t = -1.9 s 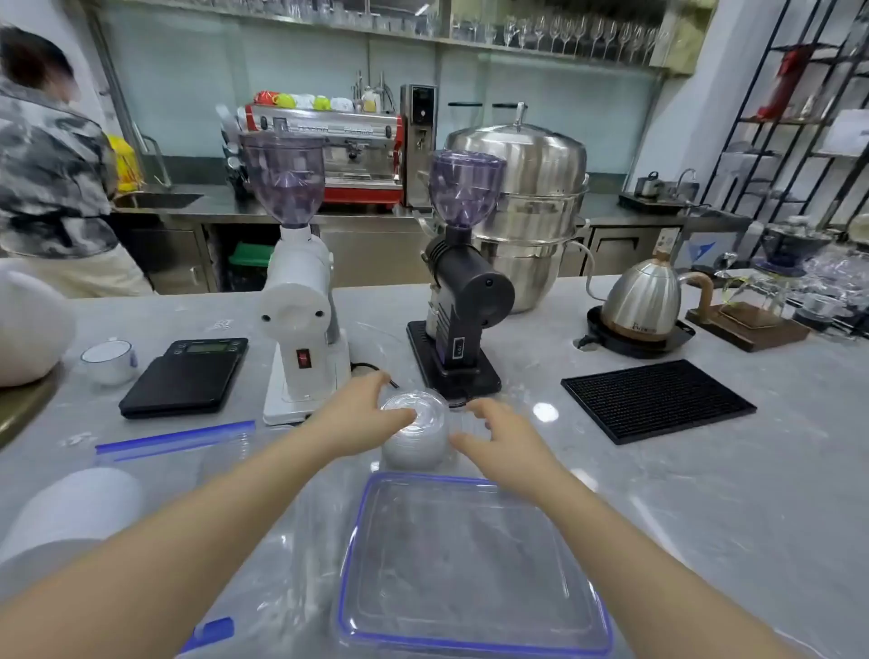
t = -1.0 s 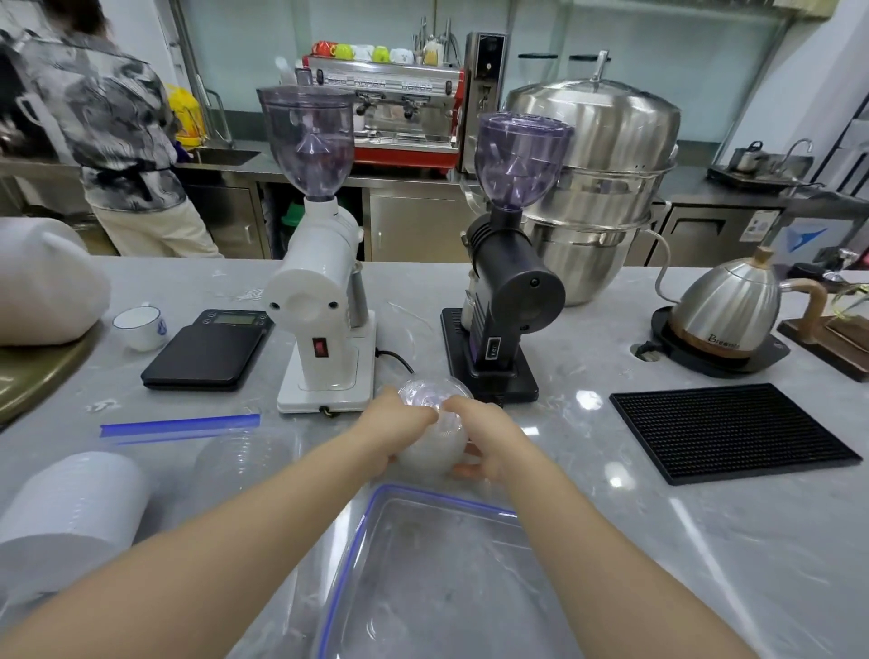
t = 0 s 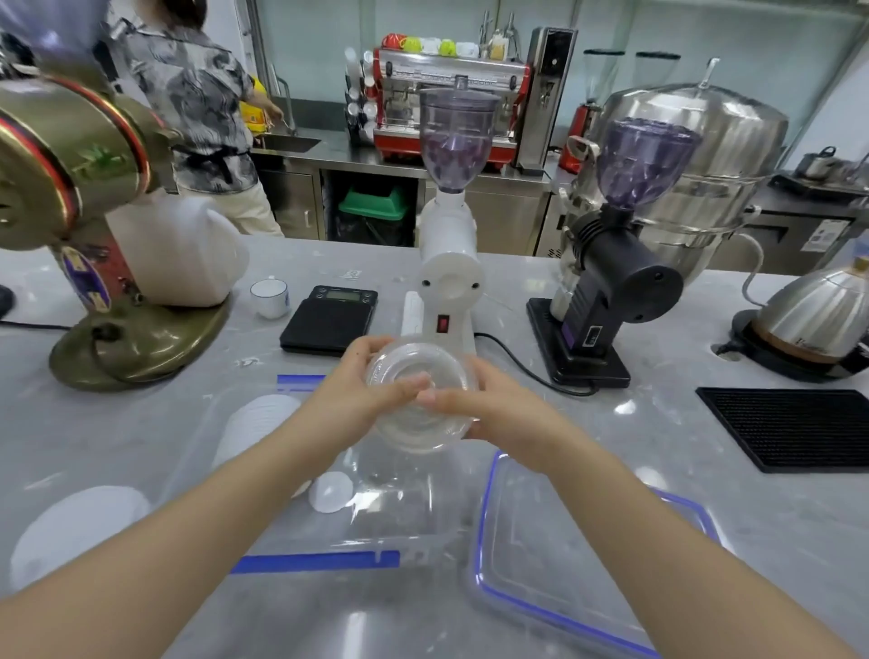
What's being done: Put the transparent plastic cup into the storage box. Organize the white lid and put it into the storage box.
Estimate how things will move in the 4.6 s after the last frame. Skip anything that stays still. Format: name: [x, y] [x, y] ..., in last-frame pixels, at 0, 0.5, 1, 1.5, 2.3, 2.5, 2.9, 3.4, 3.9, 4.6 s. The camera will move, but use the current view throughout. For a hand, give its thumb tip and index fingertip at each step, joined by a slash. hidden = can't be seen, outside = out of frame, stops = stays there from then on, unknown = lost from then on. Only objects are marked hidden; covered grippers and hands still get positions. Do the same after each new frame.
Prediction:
stack of transparent plastic cups: [420, 395] [387, 450] [380, 470] [386, 463] [387, 441] stops
stack of white cup lids: [79, 537] [79, 537] [79, 537] [79, 537] [79, 537] [79, 537] [79, 537] [95, 568] [88, 563] [70, 548]
left hand: [429, 379]/[412, 347] [349, 442]/[354, 378] [374, 398]/[363, 407] [389, 401]/[403, 418] [331, 399]/[329, 367] [257, 442]/[263, 392] [78, 498]/[87, 453] [61, 518]/[105, 505] [54, 488]/[104, 492] [62, 452]/[88, 469]
right hand: [414, 402]/[416, 373] [379, 491]/[386, 391] [397, 488]/[379, 405] [387, 493]/[385, 392] [358, 469]/[360, 379] [293, 482]/[295, 395] [80, 523]/[111, 447] [90, 499]/[130, 492] [82, 486]/[120, 499] [58, 468]/[89, 486]

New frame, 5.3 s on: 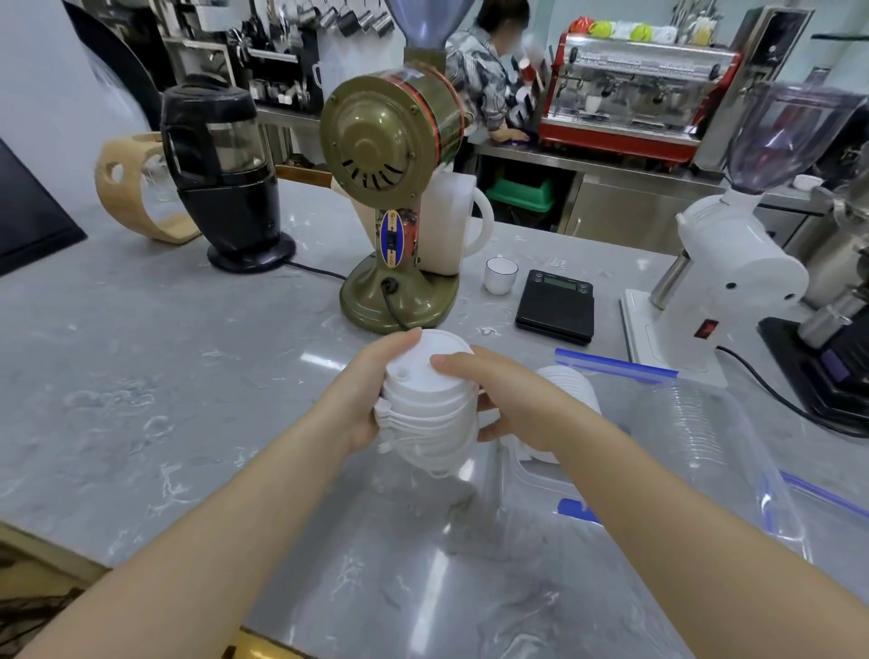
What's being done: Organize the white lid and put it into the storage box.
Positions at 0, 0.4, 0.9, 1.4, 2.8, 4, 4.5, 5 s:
stack of white cup lids: [429, 404] [452, 360] [445, 360] [442, 350] [484, 371] [598, 361] [582, 399] [611, 380]
left hand: [421, 335]/[445, 359] [403, 338]/[446, 353] [413, 339]/[453, 344] [394, 311]/[441, 334] [420, 296]/[495, 323] [555, 300]/[612, 324] [549, 325]/[619, 359] [565, 296]/[624, 322]
right hand: [434, 360]/[429, 358] [470, 327]/[443, 323] [468, 325]/[446, 288] [473, 337]/[453, 285] [477, 408]/[475, 311] [594, 349]/[608, 302] [576, 441]/[569, 336] [598, 372]/[629, 297]

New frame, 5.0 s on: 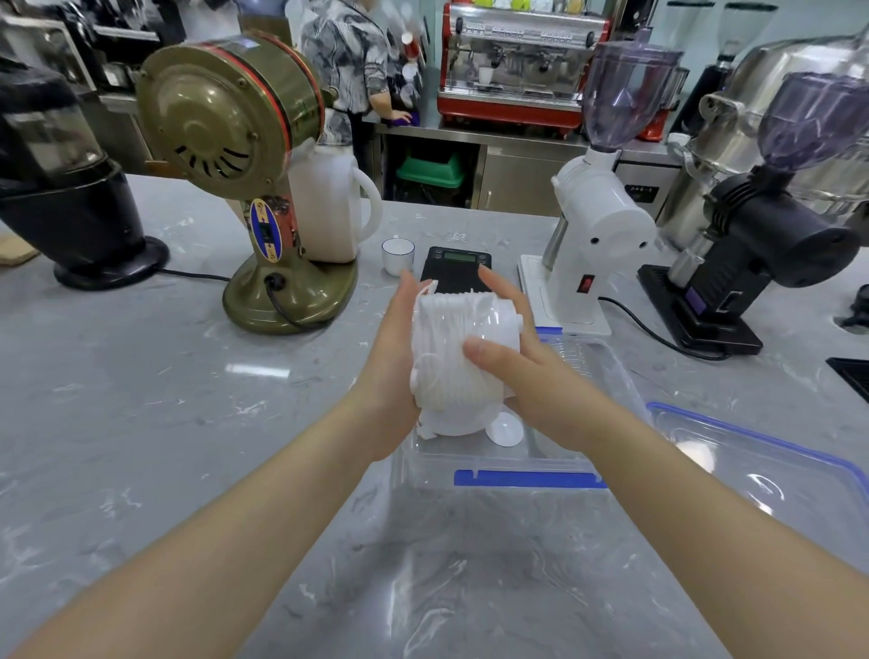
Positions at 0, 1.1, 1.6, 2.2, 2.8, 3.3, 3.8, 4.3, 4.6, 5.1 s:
stack of white cup lids: [463, 351] [463, 337] [501, 332] [472, 345] [517, 344] [496, 408] [482, 422] [455, 422] stops
left hand: [415, 272]/[482, 290] [498, 372]/[478, 304] [476, 311]/[416, 254] [463, 287]/[476, 308] [433, 301]/[464, 317] [459, 376]/[487, 372] [461, 371]/[491, 363] [457, 370]/[481, 355] stops
right hand: [452, 345]/[477, 265] [498, 315]/[444, 312] [508, 310]/[485, 310] [492, 405]/[506, 283] [536, 390]/[547, 298] [518, 450]/[506, 357] [501, 456]/[476, 372] [456, 446]/[479, 378] [456, 444]/[463, 428] [453, 441]/[480, 436]

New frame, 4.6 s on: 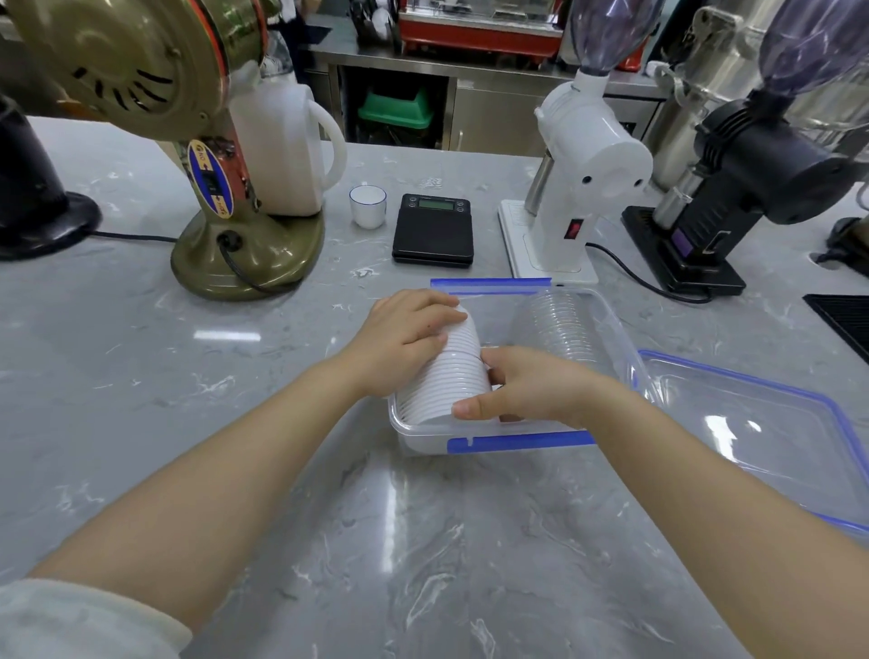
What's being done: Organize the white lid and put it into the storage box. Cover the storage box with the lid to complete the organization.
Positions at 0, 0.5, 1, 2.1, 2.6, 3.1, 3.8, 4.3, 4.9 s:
stack of white cup lids: [443, 387] [443, 385] [444, 382] [470, 386] stops
clear box lid with blue rim: [750, 438] [750, 438] [750, 438] [745, 442] [753, 440] [799, 377] [529, 353] [500, 358] [510, 354]
left hand: [441, 334]/[463, 314] [443, 331]/[462, 317] [442, 320]/[470, 301] [736, 402]/[682, 352] [728, 405]/[682, 341] [783, 342]/[715, 251] [485, 331]/[423, 297] [468, 340]/[397, 291] [492, 347]/[429, 285]
right hand: [448, 412]/[454, 393] [444, 409]/[472, 401] [463, 386]/[470, 344] [817, 434]/[828, 426] [826, 429]/[860, 422] outside [608, 317]/[656, 287] [572, 317]/[610, 294] [554, 321]/[584, 277]

